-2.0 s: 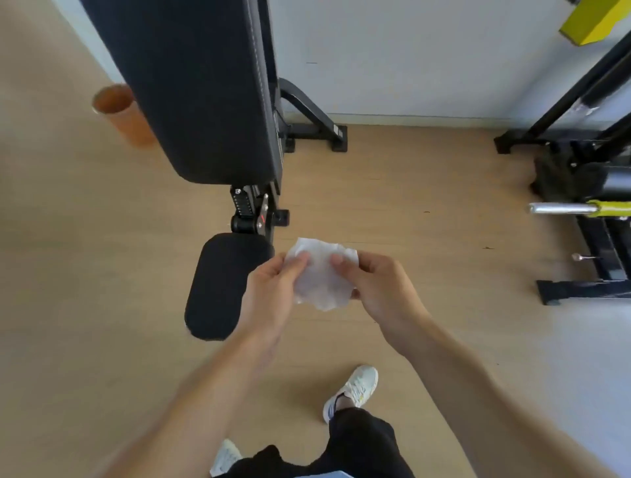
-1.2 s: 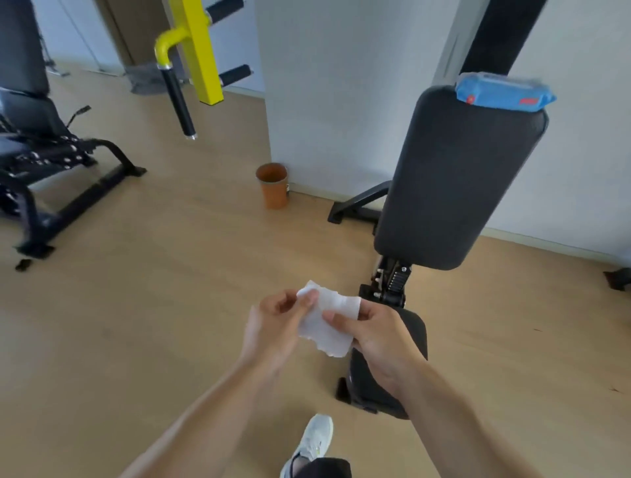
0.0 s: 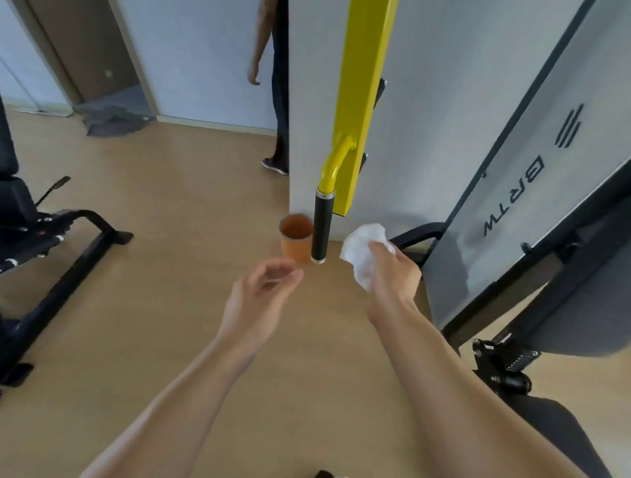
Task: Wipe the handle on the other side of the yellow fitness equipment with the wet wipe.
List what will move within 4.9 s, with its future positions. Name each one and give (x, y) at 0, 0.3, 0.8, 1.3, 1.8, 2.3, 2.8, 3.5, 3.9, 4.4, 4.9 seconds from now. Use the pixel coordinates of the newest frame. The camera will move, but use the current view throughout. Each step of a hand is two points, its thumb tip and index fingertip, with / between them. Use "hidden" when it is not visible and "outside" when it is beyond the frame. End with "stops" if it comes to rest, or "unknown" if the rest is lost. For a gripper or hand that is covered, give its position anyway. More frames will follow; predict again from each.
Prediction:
white wet wipe: (364, 252) (322, 211) (313, 209) (323, 216) (313, 235) (306, 220) (316, 234) (322, 220) (322, 228) (316, 267) (256, 189)
left hand: (300, 272)/(298, 266) (306, 200)/(309, 192) (327, 178)/(329, 181) (327, 188)/(338, 186) (325, 185)/(336, 187) (327, 189)/(336, 188) (330, 189)/(338, 190) (330, 193)/(341, 190) (333, 193)/(343, 190) (332, 193)/(345, 190) (277, 168)/(284, 167)
right hand: (374, 243)/(367, 246) (340, 206)/(317, 209) (311, 199)/(323, 197) (318, 216)/(323, 212) (309, 225)/(320, 222) (320, 213)/(328, 193) (317, 231)/(322, 234) (320, 218)/(325, 214) (320, 223)/(328, 220) (318, 263)/(319, 265) (263, 181)/(261, 179)

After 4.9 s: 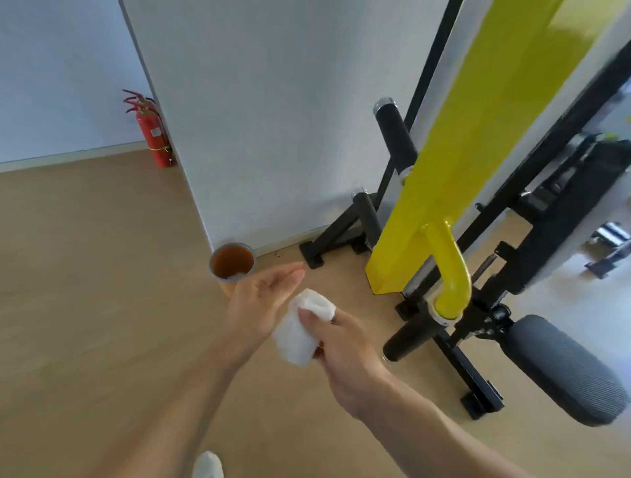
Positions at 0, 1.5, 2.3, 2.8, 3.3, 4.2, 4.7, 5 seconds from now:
white wet wipe: (300, 327) (362, 209) (373, 228) (376, 223) (369, 205) (363, 205) (366, 213) (377, 226)
left hand: (302, 275)/(305, 266) (360, 190)/(371, 193) (366, 191)/(373, 193) (371, 191)/(378, 195) (370, 193)/(380, 198) (366, 189)/(375, 193) stops
right hand: (303, 310)/(294, 306) (360, 214)/(371, 213) (378, 224)/(401, 234) (382, 221)/(397, 232) (374, 209)/(388, 216) (360, 202)/(376, 207) (364, 217)/(377, 214) (378, 228)/(391, 237)

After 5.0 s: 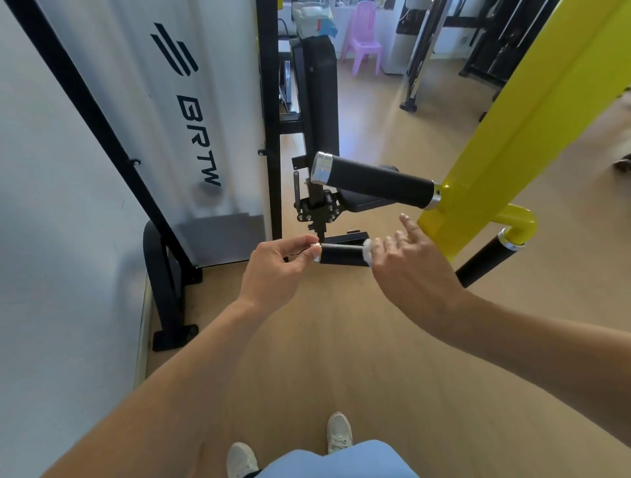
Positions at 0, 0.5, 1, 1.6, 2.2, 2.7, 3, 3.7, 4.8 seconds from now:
white wet wipe: (368, 252) (372, 123) (367, 161) (380, 151) (340, 173) (328, 177) (332, 172) (357, 177) (398, 198)
left hand: (318, 246)/(318, 238) (316, 141)/(328, 140) (312, 127)/(335, 123) (334, 142)/(334, 148) (322, 154)/(332, 142) (319, 155)/(327, 138) (319, 155)/(327, 140) (321, 153)/(330, 147) (316, 156)/(322, 147)
right hand: (383, 253)/(383, 245) (368, 123)/(355, 103) (364, 141)/(381, 152) (380, 147)/(368, 140) (323, 167)/(321, 156) (307, 204)/(329, 162) (314, 182)/(333, 172) (340, 194)/(364, 168) (377, 225)/(418, 148)

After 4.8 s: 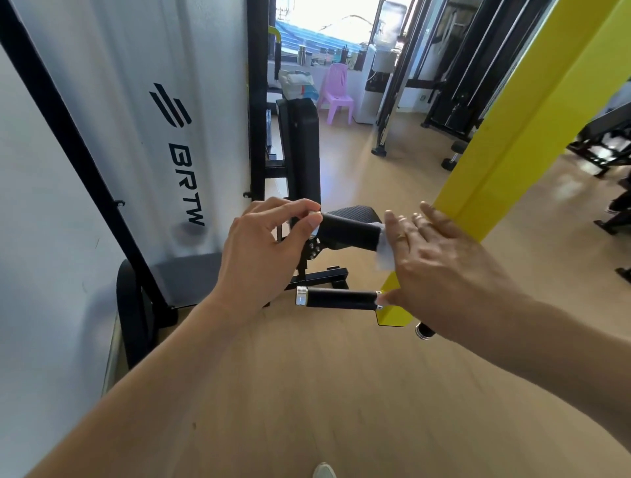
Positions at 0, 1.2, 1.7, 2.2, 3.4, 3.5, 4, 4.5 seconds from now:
white wet wipe: (385, 247) (375, 236) (336, 239) (363, 235) (510, 324) (497, 300) (459, 289) (431, 311)
left hand: (314, 212)/(319, 204) (317, 212)/(324, 205) (316, 213)/(325, 207) (318, 212)/(322, 206) (454, 312)/(463, 289) (480, 315)/(490, 277) (461, 295)/(475, 233) (456, 298)/(472, 233)
right hand: (368, 272)/(398, 206) (389, 286)/(402, 229) (336, 241)/(341, 212) (364, 251)/(387, 230) (520, 315)/(508, 313) (510, 295)/(492, 291) (454, 286)/(452, 285) (424, 306)/(425, 302)

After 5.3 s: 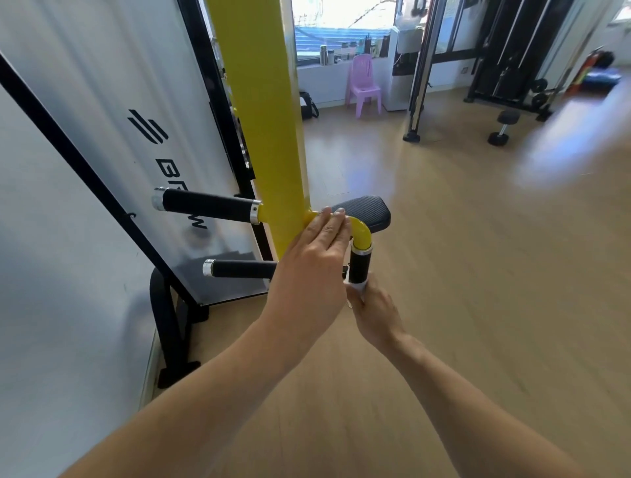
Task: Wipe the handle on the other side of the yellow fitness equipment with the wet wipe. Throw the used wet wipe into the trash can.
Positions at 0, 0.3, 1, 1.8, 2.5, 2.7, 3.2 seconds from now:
white wet wipe: (355, 287) (358, 279) (313, 344) (233, 280) (10, 435) (11, 470) outside
left hand: (332, 257)/(340, 220) (332, 256)/(340, 221) (286, 323)/(290, 289) (207, 310)/(208, 264) outside outside outside
right hand: (346, 281)/(355, 274) (342, 274)/(353, 269) (312, 338)/(321, 356) (244, 290)/(242, 256) (2, 428)/(22, 441) outside outside

